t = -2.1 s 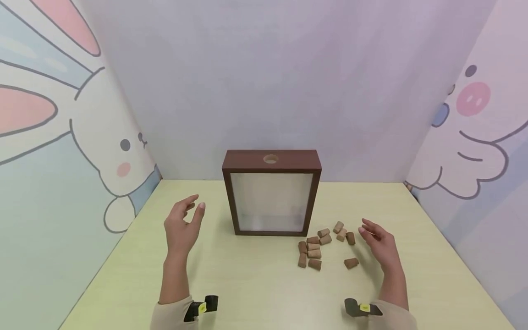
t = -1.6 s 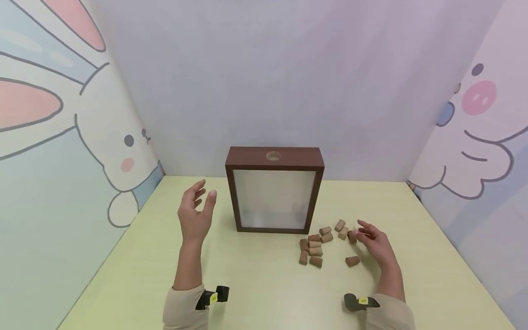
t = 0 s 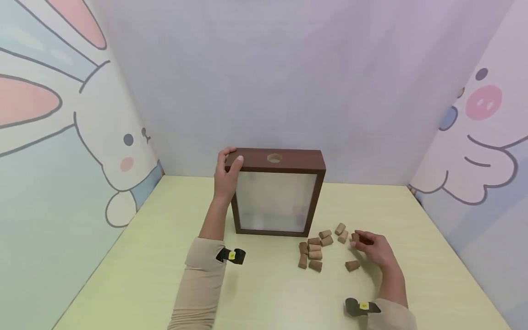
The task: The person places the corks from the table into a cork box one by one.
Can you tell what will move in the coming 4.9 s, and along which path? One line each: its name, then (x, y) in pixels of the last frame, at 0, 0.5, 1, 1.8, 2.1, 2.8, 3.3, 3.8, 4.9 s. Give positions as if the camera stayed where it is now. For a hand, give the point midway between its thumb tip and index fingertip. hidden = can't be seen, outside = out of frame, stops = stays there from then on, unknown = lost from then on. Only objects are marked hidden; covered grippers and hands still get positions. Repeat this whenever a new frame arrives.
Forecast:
dark brown cork: (356, 237) (357, 239) (367, 230) (347, 208) (342, 199) (343, 176) (343, 151) (330, 135) (275, 146)
right hand: (357, 241) (359, 242) (368, 230) (350, 210) (345, 200) (346, 177) (346, 149) (331, 134) (272, 145)

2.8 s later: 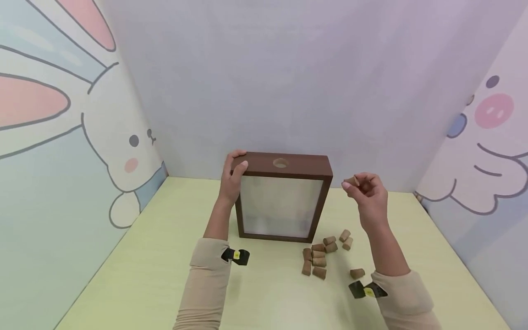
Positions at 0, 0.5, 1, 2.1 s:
dark brown cork: (351, 182) (351, 156) (338, 141) (282, 151)
right hand: (354, 183) (354, 155) (339, 139) (278, 149)

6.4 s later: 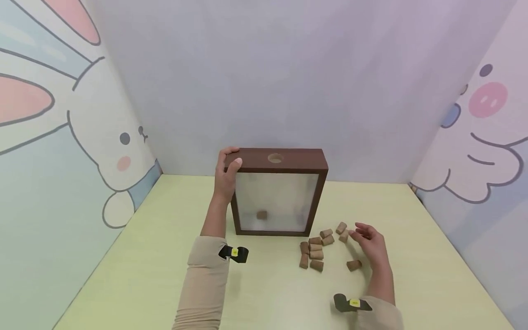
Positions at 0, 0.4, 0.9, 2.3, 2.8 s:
light tan cork: (344, 237) (344, 237) (347, 234) (337, 216) (337, 207)
right hand: (357, 230) (348, 236) (350, 234) (340, 215) (342, 208)

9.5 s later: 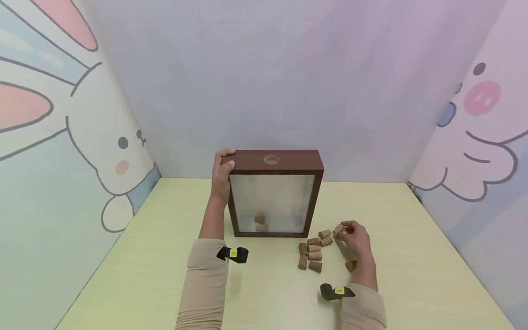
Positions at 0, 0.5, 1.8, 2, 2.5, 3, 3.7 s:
tan cork: (338, 230) (340, 228) (322, 226) (321, 221) (312, 216) (306, 197) (307, 165)
right hand: (342, 232) (343, 229) (326, 230) (324, 225) (312, 219) (308, 199) (310, 165)

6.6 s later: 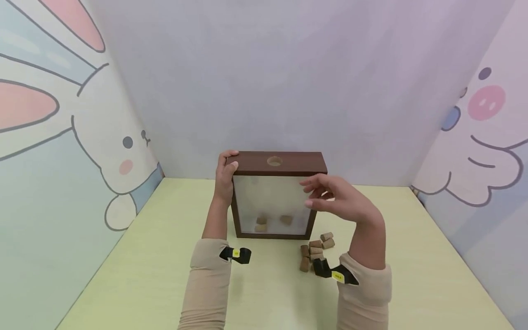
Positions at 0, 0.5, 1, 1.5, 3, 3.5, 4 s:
tan cork: (327, 237) (327, 237) (327, 237) (327, 237) (331, 231) (330, 228) (331, 220)
right hand: (305, 197) (318, 217) (332, 228) (338, 225) (333, 231) (332, 228) (332, 221)

